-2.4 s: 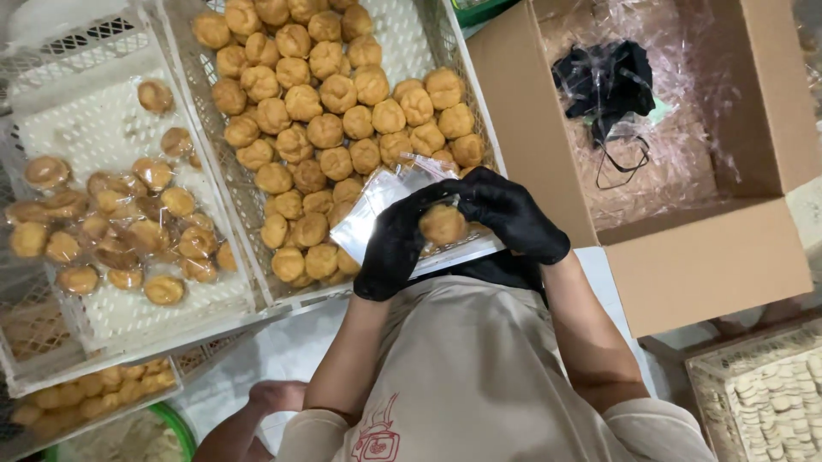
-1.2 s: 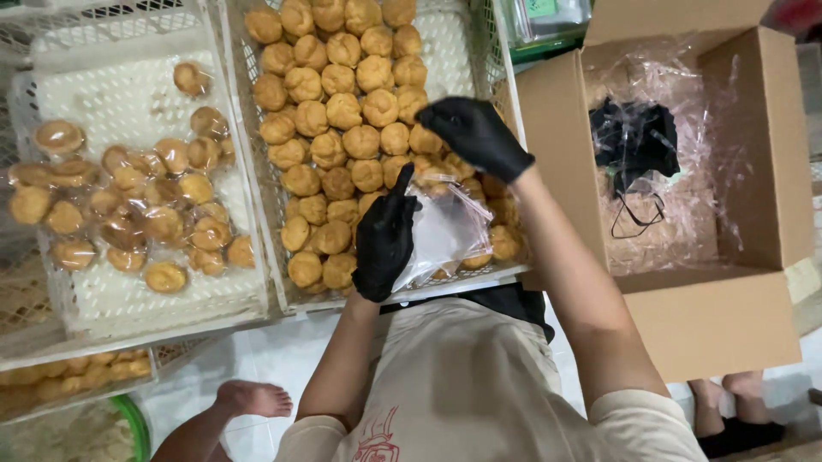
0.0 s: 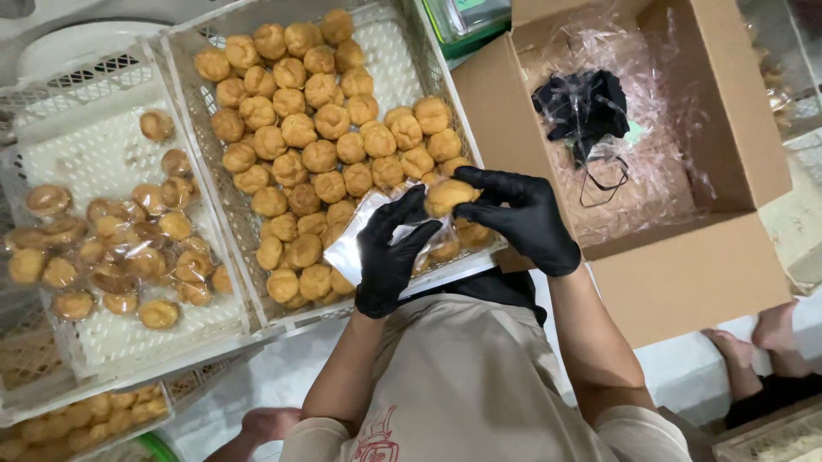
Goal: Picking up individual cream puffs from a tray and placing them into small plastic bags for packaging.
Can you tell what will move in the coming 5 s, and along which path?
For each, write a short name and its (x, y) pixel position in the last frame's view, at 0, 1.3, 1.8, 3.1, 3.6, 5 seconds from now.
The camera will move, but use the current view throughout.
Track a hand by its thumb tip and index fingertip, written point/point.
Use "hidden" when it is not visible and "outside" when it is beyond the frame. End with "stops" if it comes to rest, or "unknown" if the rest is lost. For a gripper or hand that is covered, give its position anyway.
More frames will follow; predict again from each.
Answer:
cream puff: (450, 196) (469, 257) (474, 258) (413, 265) (171, 237) hidden
small clear plastic bag: (424, 231) (470, 243) (477, 245) (412, 262) (171, 237) hidden
left hand: (445, 226)/(422, 193) (478, 240)/(469, 199) (475, 240)/(470, 202) (415, 270)/(414, 249) (239, 249)/(99, 235) (356, 218)/(345, 211)
right hand: (452, 210)/(461, 172) (471, 212)/(480, 193) (547, 197)/(553, 183) (430, 255)/(415, 246) (429, 189)/(427, 175) (363, 109)/(368, 90)

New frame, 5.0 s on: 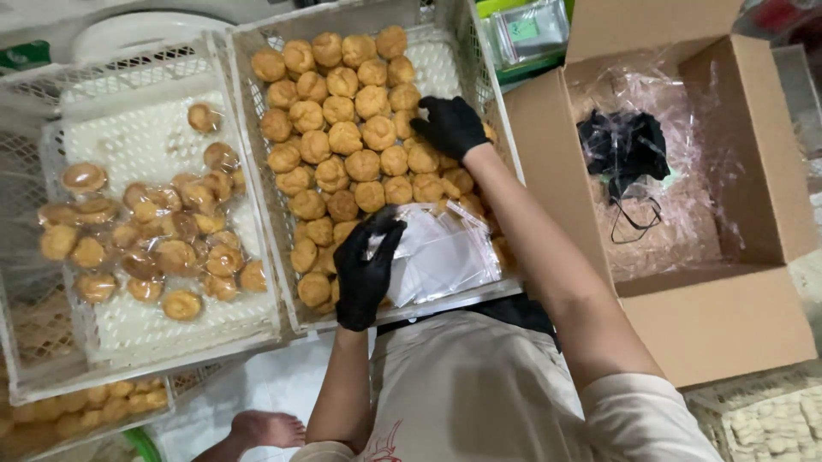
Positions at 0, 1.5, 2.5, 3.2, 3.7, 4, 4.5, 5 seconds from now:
cream puff: (407, 123) (522, 253) (540, 283) (533, 264) (502, 292) (281, 246) hidden hidden
small clear plastic bag: (408, 231) (517, 253) (544, 267) (539, 265) (506, 293) (285, 243) hidden hidden
left hand: (407, 228)/(398, 220) (526, 266)/(514, 227) (550, 268)/(551, 235) (529, 236)/(538, 222) (482, 272)/(495, 260) (286, 241)/(306, 196) (436, 223)/(427, 209) (440, 227)/(448, 212)
right hand: (412, 122)/(418, 105) (546, 256)/(538, 241) (599, 215)/(609, 220) (563, 271)/(577, 252) (511, 251)/(503, 247) (518, 227)/(500, 240) (490, 211)/(487, 224) (702, 166)/(704, 170)

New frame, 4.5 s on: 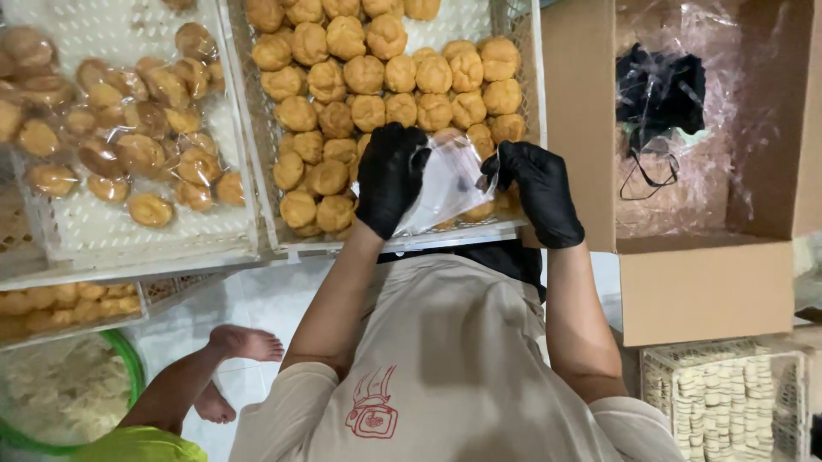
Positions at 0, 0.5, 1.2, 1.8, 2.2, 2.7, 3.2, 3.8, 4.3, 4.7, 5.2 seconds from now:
cream puff: (421, 6) (421, 6) (421, 6) (421, 6) (421, 6) (421, 6) (421, 6) (409, 2) (422, 9) (470, 78) (557, 143)
small clear plastic bag: hidden hidden hidden hidden hidden hidden hidden hidden (416, 166) (420, 146) (502, 173)
left hand: (430, 152)/(423, 134) (434, 156)/(446, 138) (417, 152)/(425, 130) (428, 158)/(435, 139) (426, 155)/(435, 135) (429, 162)/(441, 142) (428, 165)/(438, 146) (414, 154)/(412, 139) (414, 149)/(417, 124) (404, 140)/(398, 115) (515, 168)/(524, 149)
right hand: (494, 143)/(488, 158) (735, 122)/(736, 127) (768, 49)/(776, 51) (735, 43)/(730, 49) (761, 12)/(769, 14) outside outside (412, 20)/outside (410, 21)/outside (467, 63)/(482, 19) (578, 129)/(582, 143)

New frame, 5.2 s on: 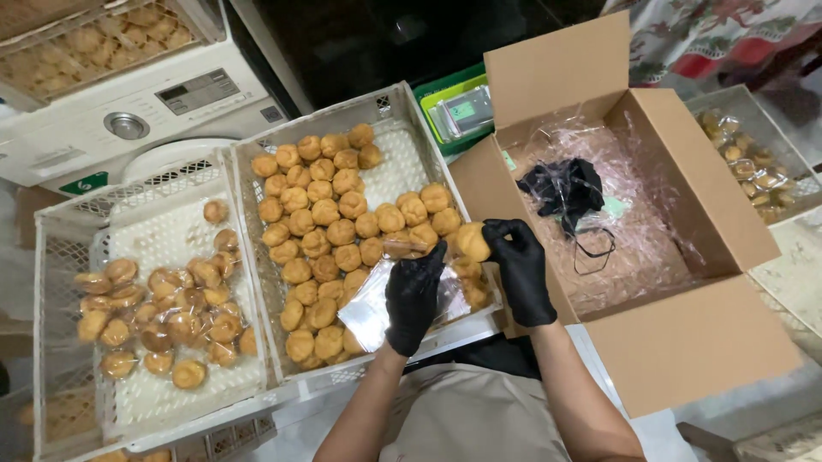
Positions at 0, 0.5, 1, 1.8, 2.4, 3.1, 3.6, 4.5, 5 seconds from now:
cream puff: (473, 241) (470, 262) (482, 276) (477, 300) (456, 299) (422, 288) (412, 294) hidden hidden
cream puff: (369, 155) (369, 155) (369, 155) (369, 155) (369, 155) (369, 155) (369, 155) (361, 161) (375, 184)
small clear plastic bag: (437, 272) (452, 280) (470, 288) (479, 295) (457, 286) (423, 285) (412, 294) hidden hidden
left hand: (446, 266)/(447, 251) (470, 283)/(452, 248) (489, 304)/(468, 258) (493, 295)/(480, 260) (453, 281)/(451, 249) (421, 283)/(422, 252) (421, 296)/(419, 280) (408, 294)/(392, 268) (395, 295)/(372, 256)
right hand: (483, 229)/(491, 237) (476, 275)/(477, 250) (497, 282)/(489, 260) (493, 287)/(496, 283) (535, 190)/(540, 175) (433, 287)/(440, 267) (430, 279)/(421, 267) (352, 165)/(362, 150) (353, 158)/(367, 137)

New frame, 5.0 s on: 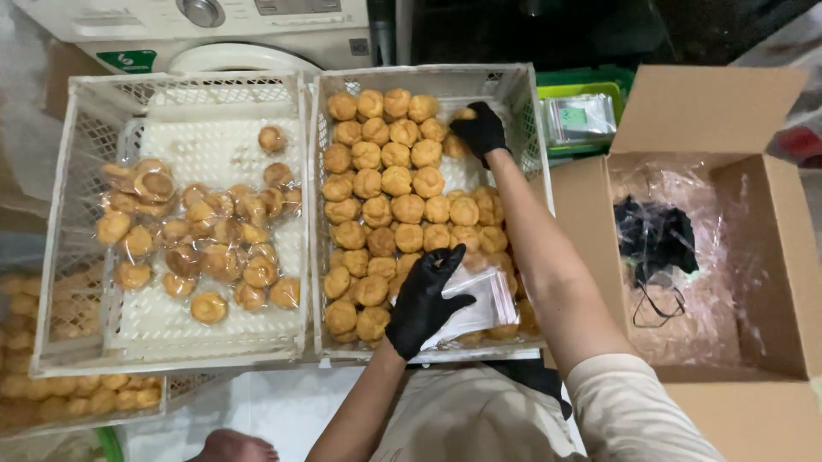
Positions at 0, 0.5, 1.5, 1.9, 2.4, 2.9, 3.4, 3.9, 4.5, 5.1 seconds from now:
cream puff: (464, 119) (513, 190) (519, 299) (558, 292) (537, 304) (540, 304) (537, 316) (549, 325) (535, 332) (543, 353)
small clear plastic bag: hidden hidden (463, 292) (515, 299) (525, 307) (513, 314) (514, 323) (543, 335) (543, 336) (559, 340)
left hand: (473, 298)/(462, 251) (455, 264)/(436, 245) (450, 265)/(451, 255) (499, 289)/(509, 284) (521, 308)/(526, 290) (510, 312)/(513, 287) (516, 327)/(507, 290) (539, 334)/(538, 306) (548, 337)/(551, 305) (546, 332)/(551, 296)
right hand: (446, 127)/(466, 107) (498, 198)/(503, 165) (513, 305)/(519, 278) (551, 287)/(568, 270) (545, 281)/(567, 292) (541, 319)/(546, 290) (567, 337)/(569, 318) (570, 334)/(570, 318) (555, 335)/(546, 327) (580, 304)/(589, 295)

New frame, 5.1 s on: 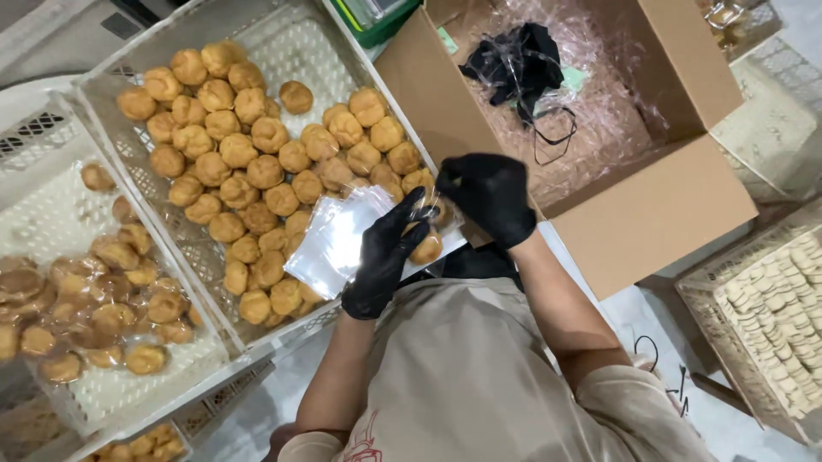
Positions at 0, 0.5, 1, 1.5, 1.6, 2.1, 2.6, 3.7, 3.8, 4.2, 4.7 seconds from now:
cream puff: (425, 246) (409, 233) (394, 236) (192, 281) (87, 286) (41, 286) hidden hidden hidden hidden hidden
cream puff: (295, 98) (295, 98) (295, 98) (295, 98) (295, 98) (295, 98) (274, 101) (335, 180) (331, 184) (341, 173) (336, 193)
small clear plastic bag: (429, 228) (411, 224) (393, 232) (196, 280) (86, 283) (41, 286) hidden hidden hidden hidden hidden
small clear plastic bag: (334, 173) (334, 173) (334, 173) (334, 173) (327, 168) (300, 213) (269, 224) (343, 222) (342, 225) (351, 222) (357, 232)
left hand: (423, 225)/(412, 189) (404, 213)/(400, 181) (379, 223)/(382, 201) (180, 306)/(150, 265) (104, 330)/(112, 271) (275, 222)/(271, 210) (251, 225)/(246, 208) (335, 204)/(313, 201) (346, 201)/(321, 198) (344, 202)/(329, 197) (359, 214)/(329, 200)
right hand: (444, 181)/(447, 168) (570, 119)/(560, 109) (414, 220)/(409, 197) (328, 193)/(335, 176) (329, 185)/(344, 164) (282, 172)/(275, 168) (274, 118)/(267, 81) (334, 163)/(347, 152) (331, 171)/(340, 156) (342, 162)/(354, 148) (339, 197)/(334, 165)

